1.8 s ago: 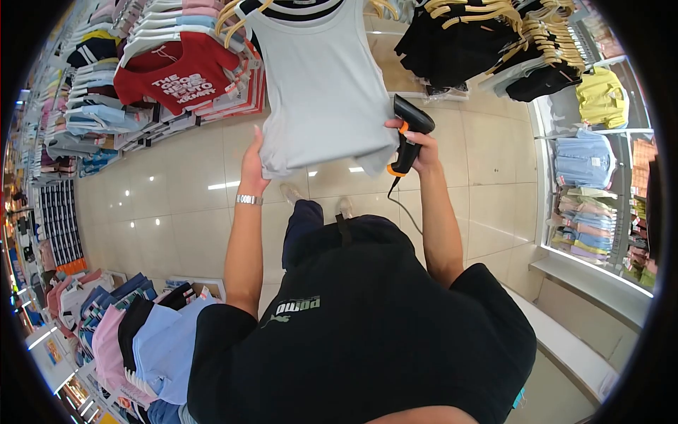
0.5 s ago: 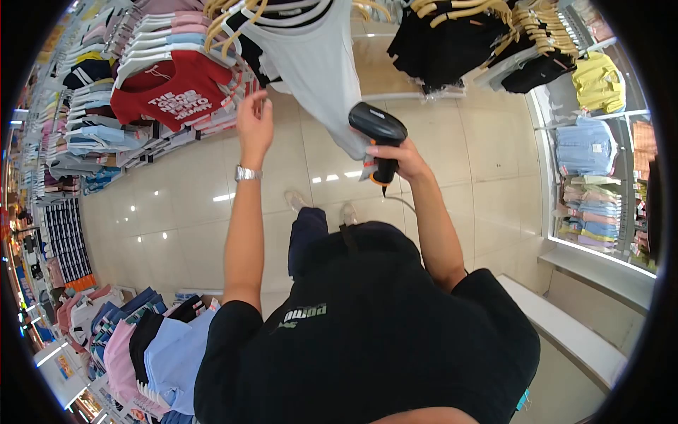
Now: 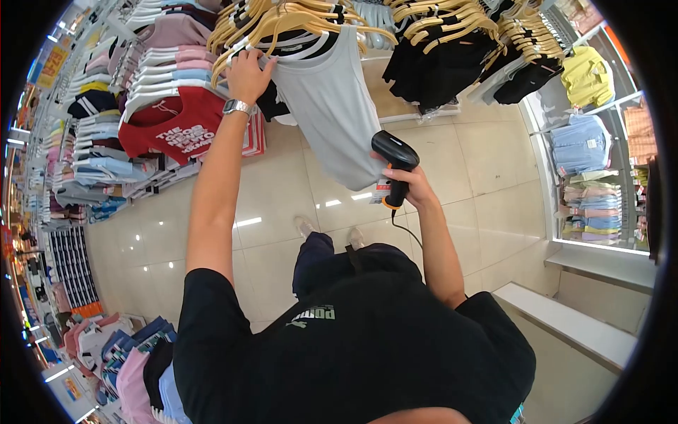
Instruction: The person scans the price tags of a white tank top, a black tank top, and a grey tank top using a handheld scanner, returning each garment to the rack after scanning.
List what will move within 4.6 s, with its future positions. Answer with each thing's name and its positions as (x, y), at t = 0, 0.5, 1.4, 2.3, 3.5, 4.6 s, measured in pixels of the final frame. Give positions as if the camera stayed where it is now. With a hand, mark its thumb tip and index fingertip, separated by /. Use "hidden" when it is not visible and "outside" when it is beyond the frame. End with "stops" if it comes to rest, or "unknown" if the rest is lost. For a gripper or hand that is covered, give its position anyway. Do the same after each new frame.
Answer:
black and orange handheld barcode scanner: (397, 162) (396, 158) (435, 148) (372, 86) (355, 49) (326, 139)
grey tank top on a wooden hanger: (331, 108) (324, 91) (316, 187) (262, 153) (278, 94) (284, 113)
left hand: (274, 60)/(259, 56) (260, 37)/(254, 42) (315, 136)/(329, 117) (201, 110)/(246, 113) (220, 79)/(251, 79) (268, 134)/(285, 131)
right hand: (388, 174)/(381, 148) (385, 171)/(379, 144) (410, 176)/(421, 130) (359, 114)/(357, 87) (343, 59)/(346, 54) (316, 154)/(313, 136)

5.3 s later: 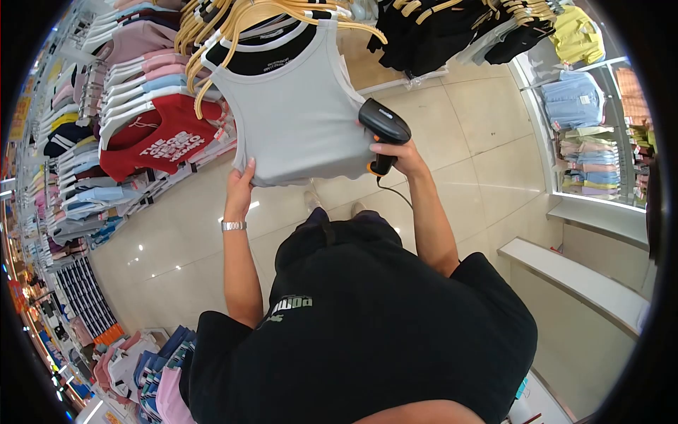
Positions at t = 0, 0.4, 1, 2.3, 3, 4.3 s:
black and orange handheld barcode scanner: (386, 130) (409, 124) (387, 155) (432, 148) (417, 158) (409, 172)
grey tank top on a wooden hanger: (297, 122) (306, 128) (314, 134) (333, 152) (331, 159) (309, 159)
left hand: (251, 159)/(258, 156) (236, 168)/(242, 164) (307, 195)/(310, 188) (267, 218)/(272, 210) (269, 218)/(287, 207) (317, 208)/(314, 196)
right hand: (374, 148)/(373, 127) (401, 133)/(392, 102) (384, 179)/(366, 153) (424, 166)/(422, 154) (409, 183)/(404, 158) (401, 190)/(399, 182)

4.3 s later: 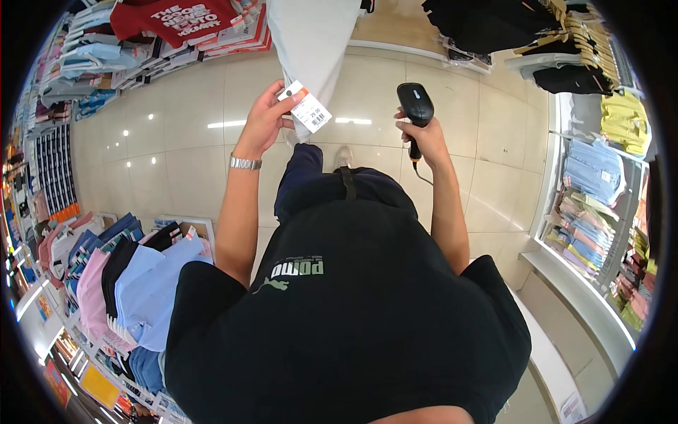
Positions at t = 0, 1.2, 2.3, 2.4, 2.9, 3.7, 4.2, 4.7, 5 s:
black and orange handheld barcode scanner: (415, 110) (344, 107) (341, 104) (341, 104) (367, 135) (340, 148) (344, 140) (363, 92) (378, 45)
grey tank top on a wooden hanger: (312, 42) (309, 41) (313, 42) (314, 41) (307, 44) (309, 43) (315, 26) outside outside
left hand: (297, 94)/(301, 85) (292, 95)/(302, 91) (294, 95)/(306, 93) (297, 95)/(306, 92) (293, 90)/(301, 87) (298, 90)/(304, 86) (301, 88)/(305, 85) (299, 80)/(298, 78) (278, 48)/(267, 40)
right hand: (399, 124)/(400, 116) (320, 123)/(324, 121) (318, 124)/(322, 120) (317, 124)/(322, 119) (351, 155)/(361, 157) (330, 175)/(339, 173) (332, 168)/(340, 166) (349, 114)/(354, 108) (355, 61)/(364, 56)

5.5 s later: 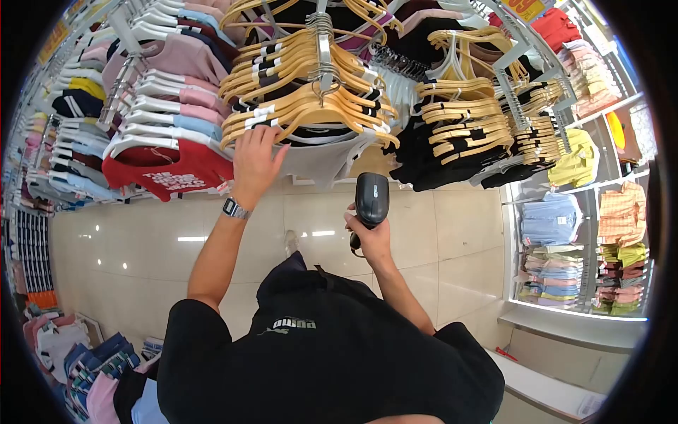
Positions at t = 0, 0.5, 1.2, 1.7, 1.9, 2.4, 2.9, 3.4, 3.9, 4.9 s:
black and orange handheld barcode scanner: (371, 202) (402, 198) (469, 220) (530, 185) (533, 163) (441, 102) (357, 65) (353, 73) (374, 67) (355, 81)
grey tank top on a wooden hanger: (316, 159) (340, 183) (412, 206) (437, 187) (437, 179) (396, 148) (339, 112) (331, 116) (339, 111) (339, 119)
left hand: (286, 146)/(279, 133) (320, 184)/(322, 171) (352, 163)/(354, 152) (321, 124)/(317, 85) (314, 126)/(315, 88) (307, 131)/(314, 97) (314, 133)/(316, 100) (320, 129)/(318, 93) (323, 124)/(311, 86) (310, 132)/(316, 86)
right hand: (347, 216)/(352, 209) (370, 204)/(381, 189) (437, 219)/(451, 208) (497, 193)/(511, 167) (502, 175)/(511, 147) (439, 129)/(431, 99) (360, 92)/(351, 73) (349, 104)/(339, 76) (356, 87)/(355, 72) (353, 92)/(351, 68)

